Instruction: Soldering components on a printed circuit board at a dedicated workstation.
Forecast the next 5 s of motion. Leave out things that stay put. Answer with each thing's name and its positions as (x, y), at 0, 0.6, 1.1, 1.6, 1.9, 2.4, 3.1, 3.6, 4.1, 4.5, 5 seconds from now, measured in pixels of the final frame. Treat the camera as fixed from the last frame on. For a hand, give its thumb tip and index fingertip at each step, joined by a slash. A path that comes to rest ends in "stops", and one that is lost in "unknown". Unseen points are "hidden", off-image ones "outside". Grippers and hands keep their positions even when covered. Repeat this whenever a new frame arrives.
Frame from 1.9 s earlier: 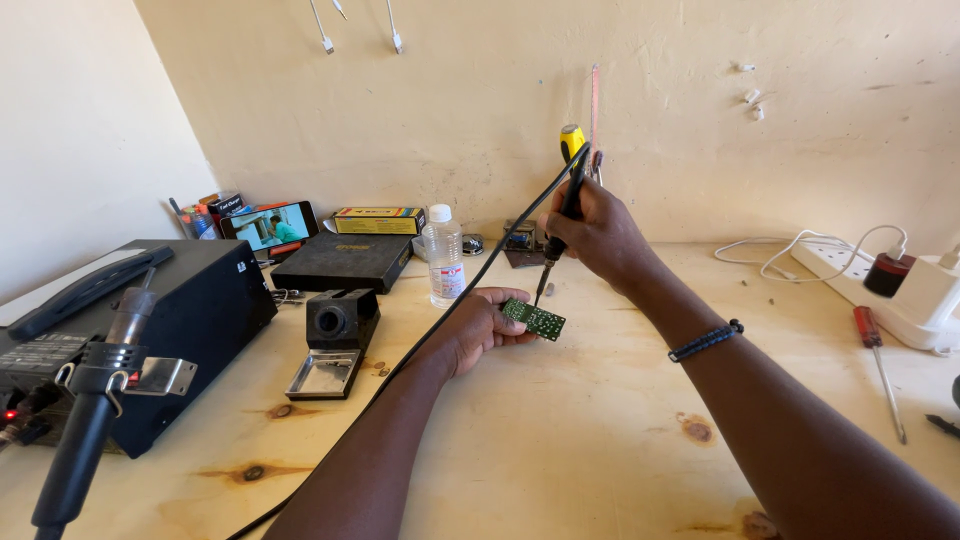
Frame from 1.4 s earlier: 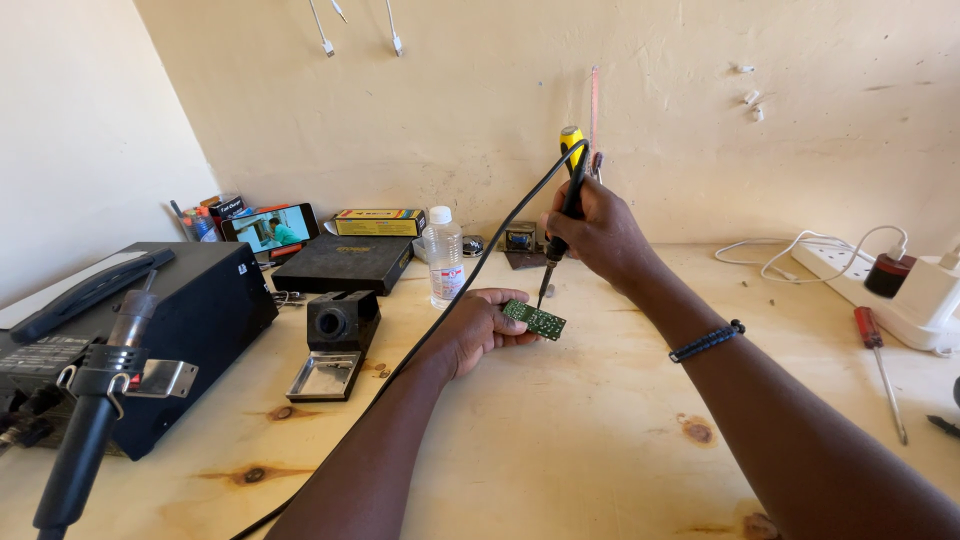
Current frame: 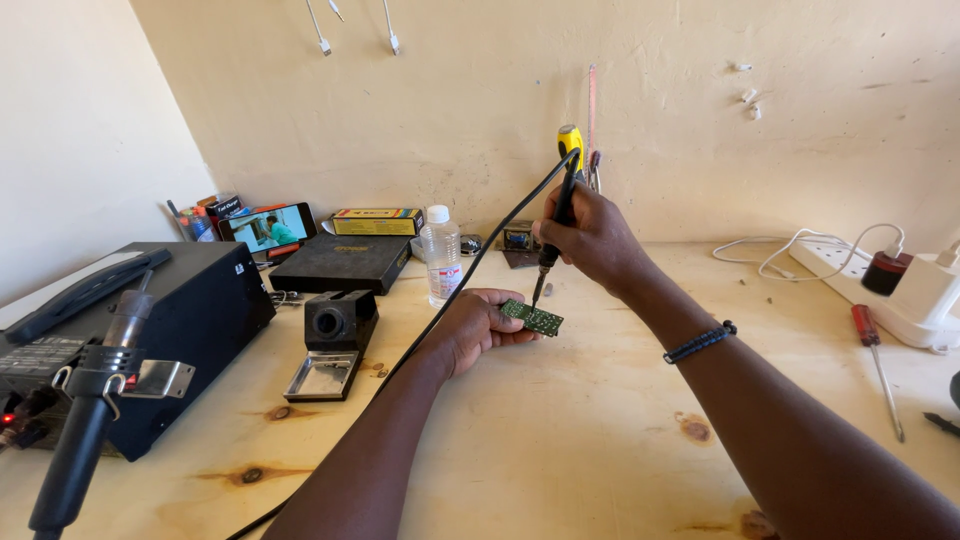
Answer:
black corded soldering iron: (557, 231) (554, 233) (551, 234) (549, 234) (549, 233) (571, 213) (562, 219) (562, 225) (563, 223) (569, 203) (578, 224)
small green circuit board: (531, 316) (532, 317) (531, 316) (529, 313) (528, 313) (530, 314) (520, 303) (521, 303) (516, 304) (521, 307) (530, 324)
right hand: (543, 231)/(542, 222) (543, 232)/(544, 223) (539, 233)/(540, 223) (530, 235)/(538, 224) (531, 236)/(537, 226) (551, 210)/(562, 203) (543, 220)/(540, 225) (552, 226)/(549, 237) (562, 231)/(557, 244) (561, 192)/(565, 187) (557, 215)/(564, 213)

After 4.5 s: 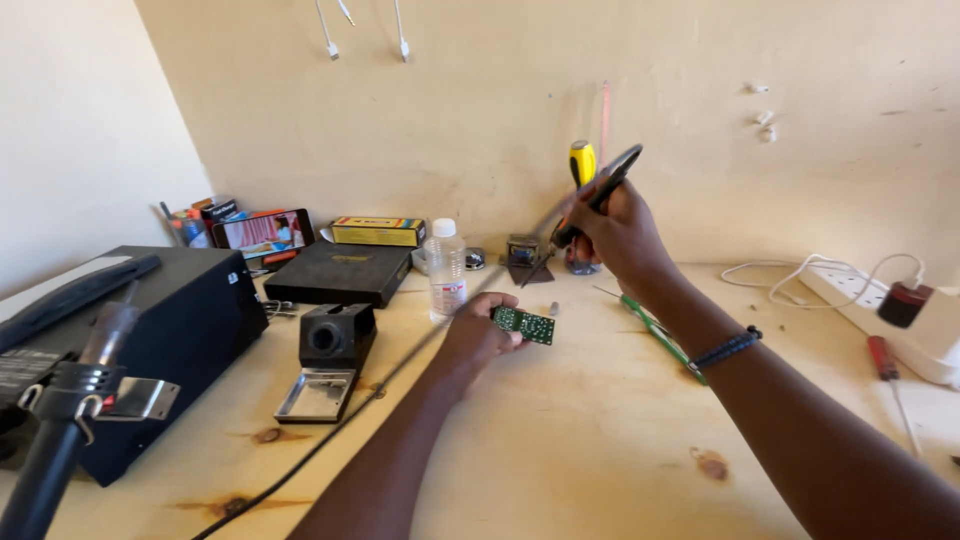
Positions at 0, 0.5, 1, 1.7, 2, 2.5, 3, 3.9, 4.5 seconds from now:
black corded soldering iron: (579, 219) (589, 242) (589, 248) stops
small green circuit board: (523, 324) (534, 343) stops
left hand: (518, 339)/(514, 305) (524, 351)/(537, 314) (526, 357)/(545, 314) (527, 353)/(541, 315) stops
right hand: (572, 207)/(575, 202) (568, 231)/(575, 230) (569, 239)/(574, 232) (571, 255)/(571, 240) (572, 255)/(572, 241) (570, 258)/(570, 244) (565, 260)/(569, 248) (563, 265)/(568, 249) (569, 253)/(573, 241)

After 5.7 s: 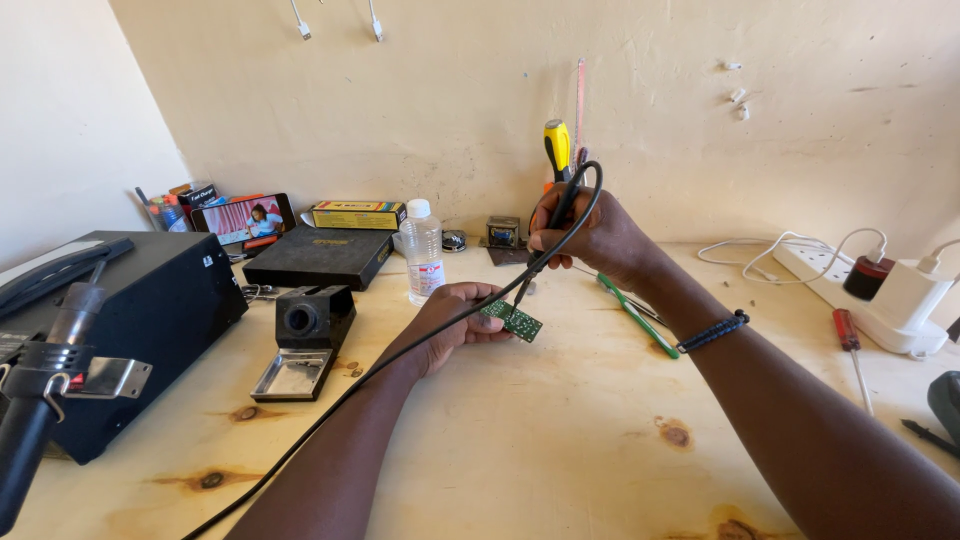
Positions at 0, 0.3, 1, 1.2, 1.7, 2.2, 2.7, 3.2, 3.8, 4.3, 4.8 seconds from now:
right hand: (529, 242)/(534, 228) (529, 244)/(529, 227) (530, 246)/(529, 230) (530, 246)/(530, 229) (538, 230)/(539, 222) stops

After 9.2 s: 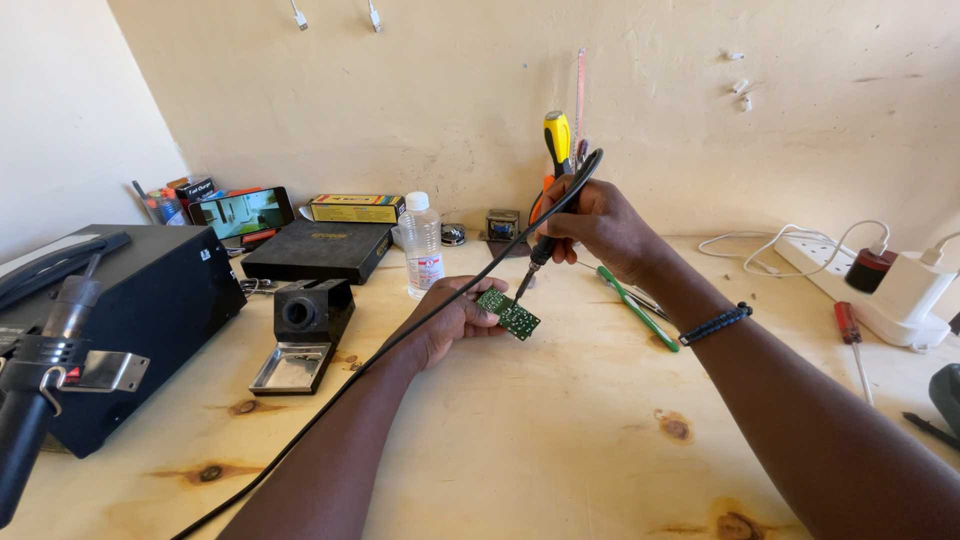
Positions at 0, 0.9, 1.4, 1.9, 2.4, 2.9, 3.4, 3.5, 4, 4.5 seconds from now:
black corded soldering iron: (555, 229) (555, 229) (558, 213) (473, 189) (190, 136) (312, 256) (476, 119) (507, 118) (535, 155) (393, 238)
small green circuit board: (509, 314) (509, 313) (510, 313) (513, 314) (517, 313) (521, 311) (526, 313) (535, 315) (524, 317) (524, 317)
left hand: (497, 321)/(504, 287) (495, 320)/(504, 287) (498, 321)/(507, 289) (506, 322)/(510, 291) (512, 325)/(510, 290) (519, 323)/(511, 287) (524, 320)/(503, 279) (509, 300)/(494, 276) (351, 219)/(412, 235) (464, 298)/(449, 318)
right hand: (540, 227)/(538, 219) (540, 226)/(539, 219) (542, 207)/(541, 203) (458, 192)/(461, 179) (141, 127)/(178, 124) (290, 264)/(290, 253) (474, 121)/(462, 124) (513, 131)/(501, 128) (531, 161)/(524, 170) (433, 249)/(402, 237)

